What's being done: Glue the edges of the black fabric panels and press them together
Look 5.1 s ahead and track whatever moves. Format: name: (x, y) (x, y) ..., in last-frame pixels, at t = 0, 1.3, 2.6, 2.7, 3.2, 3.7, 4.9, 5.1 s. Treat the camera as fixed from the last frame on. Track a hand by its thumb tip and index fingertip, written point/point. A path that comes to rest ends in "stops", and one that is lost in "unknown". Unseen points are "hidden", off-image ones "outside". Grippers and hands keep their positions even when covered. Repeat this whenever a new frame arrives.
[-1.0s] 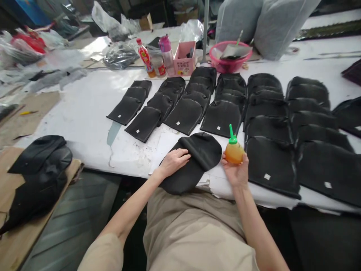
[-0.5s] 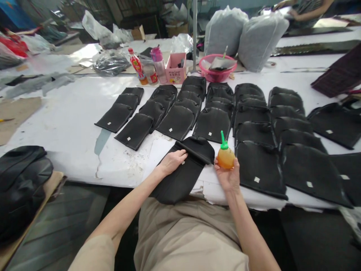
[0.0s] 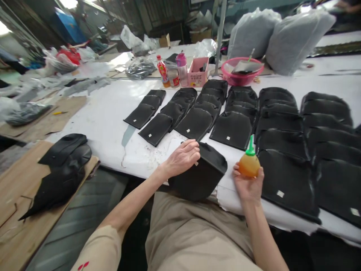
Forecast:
glue squeeze bottle with green nozzle: (249, 164) (224, 154) (220, 148) (221, 149) (225, 153) (222, 149) (233, 165) (234, 166)
left hand: (196, 156)/(198, 160) (200, 162)/(196, 151) (200, 162)/(196, 151) (200, 162)/(196, 151) (199, 162)/(196, 152) (199, 162)/(196, 151) (199, 163)/(196, 152) (207, 172)/(209, 162)
right hand: (260, 166)/(247, 159) (221, 158)/(231, 148) (215, 151)/(221, 141) (217, 152)/(223, 142) (220, 157)/(227, 146) (217, 153)/(225, 142) (228, 168)/(236, 157) (229, 170)/(238, 159)

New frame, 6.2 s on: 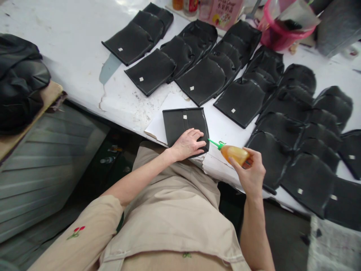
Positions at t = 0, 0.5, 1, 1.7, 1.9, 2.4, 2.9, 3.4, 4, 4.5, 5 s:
glue squeeze bottle with green nozzle: (234, 154) (235, 163) (233, 159) (242, 160) (238, 163) (232, 165) (228, 164) (231, 167) (228, 167) (225, 170) (224, 169)
left hand: (202, 150)/(204, 145) (202, 150)/(203, 145) (202, 150)/(203, 144) (205, 144)/(203, 138) (203, 142)/(204, 138) (203, 142)/(204, 138) (203, 142)/(204, 138) (203, 141)/(204, 138) (205, 141)/(206, 136) (199, 146)/(201, 139) (201, 141)/(204, 136)
right hand: (229, 157)/(242, 149) (230, 165)/(243, 158) (230, 163)/(240, 153) (239, 163)/(250, 155) (233, 167)/(246, 158) (228, 167)/(241, 161) (224, 169)/(238, 161) (225, 170)/(240, 162) (223, 171)/(237, 163) (220, 173)/(234, 165) (219, 174)/(233, 165)

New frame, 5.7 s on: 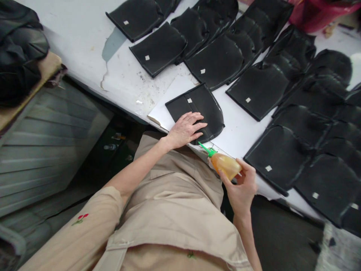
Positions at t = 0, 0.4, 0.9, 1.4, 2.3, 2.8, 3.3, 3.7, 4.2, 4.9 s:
glue squeeze bottle with green nozzle: (225, 165) (223, 162) (229, 164) (252, 168) (246, 169) (238, 168) (238, 169) (238, 169) (235, 170) (226, 167)
left hand: (201, 133)/(206, 125) (201, 133)/(206, 125) (201, 133)/(206, 125) (203, 133)/(207, 125) (204, 143)/(210, 126) (209, 143)/(210, 125) (209, 143)/(211, 125) (208, 142)/(211, 125) (206, 138)/(211, 126) (202, 130)/(205, 126)
right hand: (220, 171)/(235, 161) (218, 167)/(233, 157) (222, 169)/(240, 160) (262, 169)/(250, 159) (242, 172)/(259, 166) (230, 171)/(251, 164) (229, 172)/(251, 165) (229, 171)/(251, 164) (226, 172)/(247, 167) (219, 171)/(237, 165)

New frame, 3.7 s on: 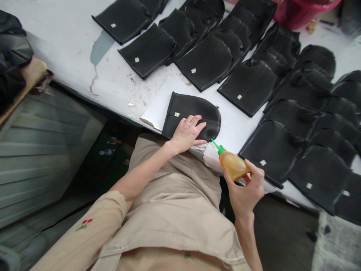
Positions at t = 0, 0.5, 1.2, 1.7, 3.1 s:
glue squeeze bottle with green nozzle: (233, 165) (230, 166) (221, 164) (213, 162) (190, 149)
left hand: (203, 141)/(204, 124) (201, 137)/(204, 124) (195, 129)/(198, 124) (168, 123)/(170, 116) (166, 120)/(168, 115)
right hand: (224, 167)/(244, 159) (221, 169)/(241, 162) (214, 168)/(231, 161) (207, 167)/(223, 158) (185, 155)/(198, 143)

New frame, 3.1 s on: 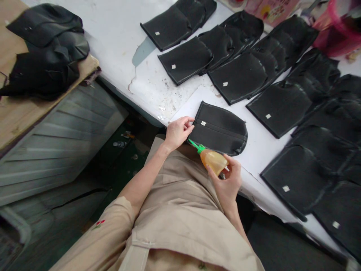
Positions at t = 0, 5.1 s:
black fabric panel with center seam: (45, 23) outside
left hand: (192, 127)/(194, 122) outside

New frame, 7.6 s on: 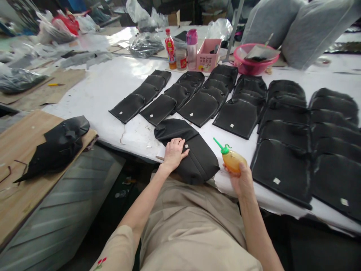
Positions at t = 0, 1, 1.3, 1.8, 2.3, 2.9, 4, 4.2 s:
glue squeeze bottle with green nozzle: (234, 161) (238, 160) (237, 160) (226, 142) (218, 136) (217, 134) (219, 136) (221, 138)
black fabric panel with center seam: (187, 151) (190, 159) (190, 157) stops
left hand: (187, 148)/(186, 142) (191, 136)/(187, 136) (192, 137)/(192, 135) (196, 143)/(195, 134) stops
right hand: (238, 161)/(234, 157) (245, 160)/(238, 155) (242, 159)/(237, 155) (223, 144)/(235, 137) (211, 139)/(224, 129) (211, 136)/(222, 127) (213, 138)/(225, 130) (214, 140)/(226, 132)

